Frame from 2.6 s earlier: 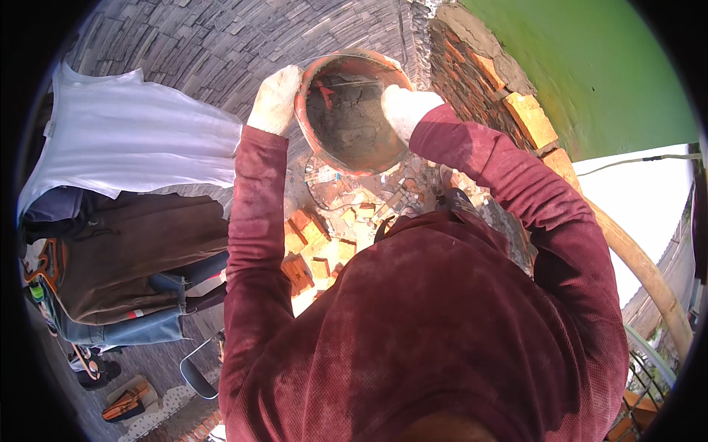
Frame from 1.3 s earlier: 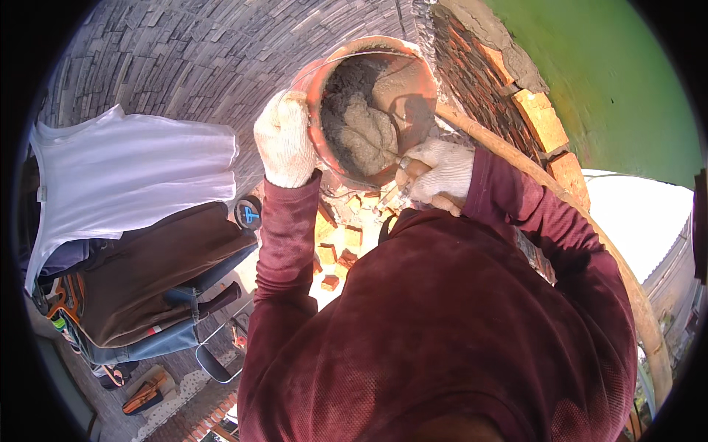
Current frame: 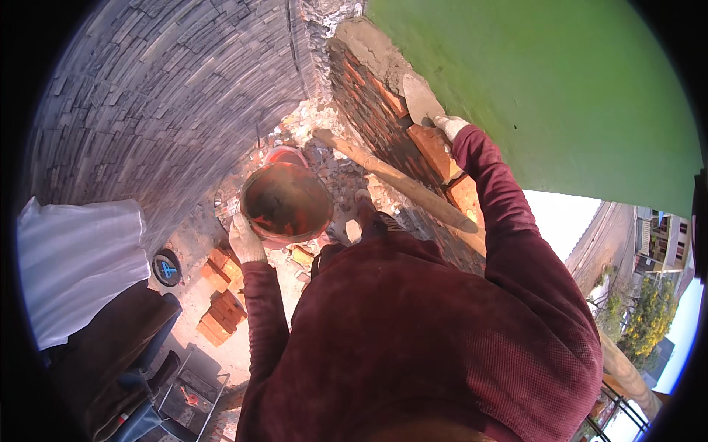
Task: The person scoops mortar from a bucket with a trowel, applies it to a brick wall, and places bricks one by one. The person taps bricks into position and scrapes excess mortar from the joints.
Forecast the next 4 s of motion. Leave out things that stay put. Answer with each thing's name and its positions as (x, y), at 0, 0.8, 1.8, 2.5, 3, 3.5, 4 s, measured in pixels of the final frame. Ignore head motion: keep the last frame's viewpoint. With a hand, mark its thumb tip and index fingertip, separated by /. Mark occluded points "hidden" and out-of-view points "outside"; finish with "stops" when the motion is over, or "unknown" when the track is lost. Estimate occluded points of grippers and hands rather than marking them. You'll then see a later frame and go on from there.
orange plastic mortar bucket: (287, 203) (286, 201) (283, 220) (282, 215) (296, 196) (298, 198) (350, 216)
steel trowel with wooden handle: (424, 105) (439, 131) (405, 82) (462, 122) (307, 174) (312, 200) (352, 183)
left hand: (236, 214)/(249, 213) (235, 208)/(249, 210) (241, 236)/(249, 231) (231, 223)/(240, 217) (236, 160)/(248, 166) (237, 147)/(243, 155) (331, 173)/(325, 169)
right hand: (435, 116)/(435, 130) (454, 143)/(459, 160) (423, 85)/(435, 82) (486, 153)/(489, 137) (337, 206)/(339, 195) (360, 234)/(357, 219) (390, 206)/(386, 194)

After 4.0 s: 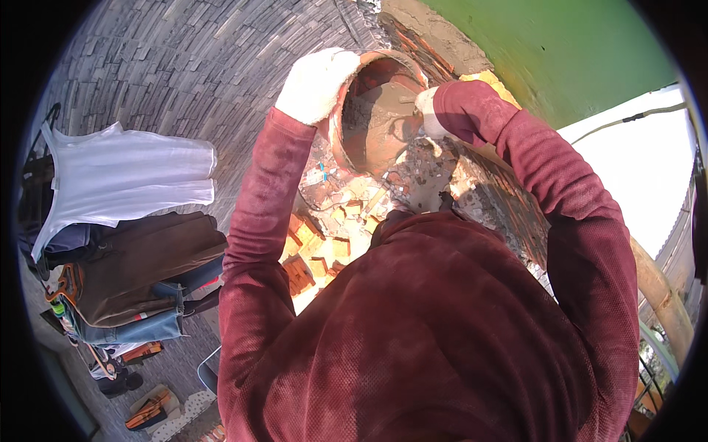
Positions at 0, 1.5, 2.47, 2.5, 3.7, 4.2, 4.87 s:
orange plastic mortar bucket: (376, 113) (365, 131) (347, 80) (346, 86) (328, 88) (319, 84) (337, 123)
steel trowel with wooden handle: (396, 110) (514, 80) (338, 79) (336, 86) (322, 66) (329, 61) (362, 141)
left hand: (349, 69)/(350, 74) (312, 118)/(323, 123) (272, 44)/(289, 53) (270, 45)/(288, 54) (265, 56)/(282, 65) (254, 64)/(272, 70) (320, 95)/(328, 92)
right hand: (434, 130)/(433, 124) (521, 121)/(528, 111) (388, 120)/(388, 97) (384, 125)/(384, 105) (367, 94)/(359, 63) (372, 102)/(374, 79) (369, 155)/(368, 160)

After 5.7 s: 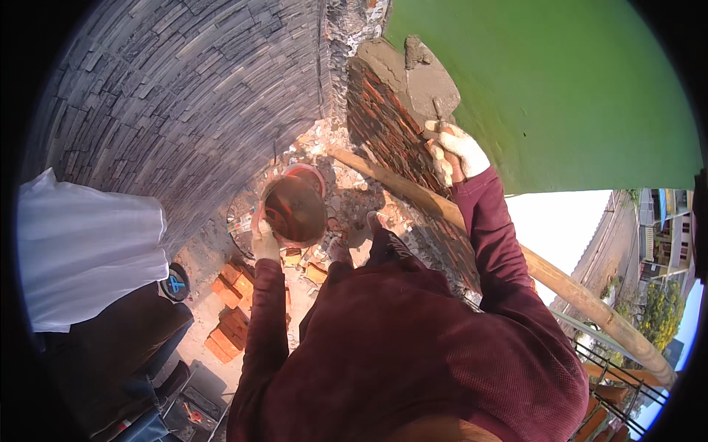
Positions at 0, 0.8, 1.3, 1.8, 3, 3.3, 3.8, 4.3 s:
orange plastic mortar bucket: (292, 210) (280, 238) (276, 216) (296, 209) (327, 344) (330, 338) (278, 349) (278, 349)
steel trowel with wooden handle: (433, 93) (311, 194) (294, 183) (308, 246) (367, 126) (354, 231) (339, 233) (320, 249)
left hand: (261, 221)/(263, 217) (231, 277)/(240, 266) (230, 233)/(229, 221) (236, 238)/(235, 220) (339, 352)/(337, 357) (335, 346)/(336, 351) (313, 380)/(317, 376) (256, 311)/(240, 320)
right hand: (444, 135)/(429, 127) (369, 195)/(354, 182) (333, 203)/(328, 186) (350, 223)/(345, 250) (392, 167)/(390, 157) (385, 241)/(386, 238) (368, 241)/(371, 238) (345, 269)/(348, 268)

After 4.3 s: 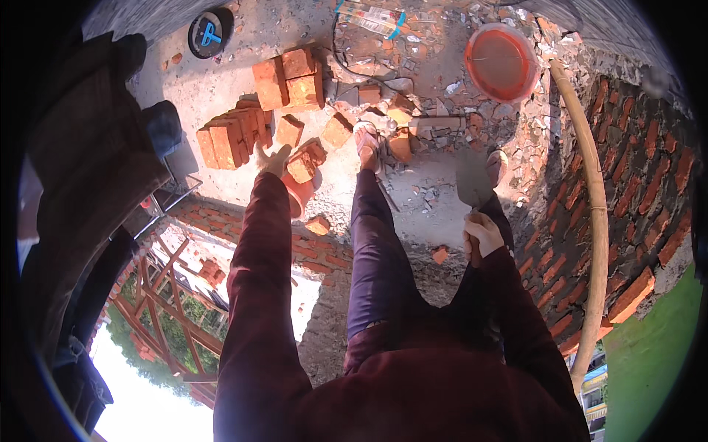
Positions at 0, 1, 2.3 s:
steel trowel with wooden handle: (473, 185) (491, 69) (491, 69)
red clay brick: (270, 83) (315, 123) hidden
left hand: (289, 146)/(256, 140) (290, 133)/(312, 122) (328, 230)/(328, 207)
right hand: (467, 226)/(466, 223) (427, 166)/(433, 143) unknown

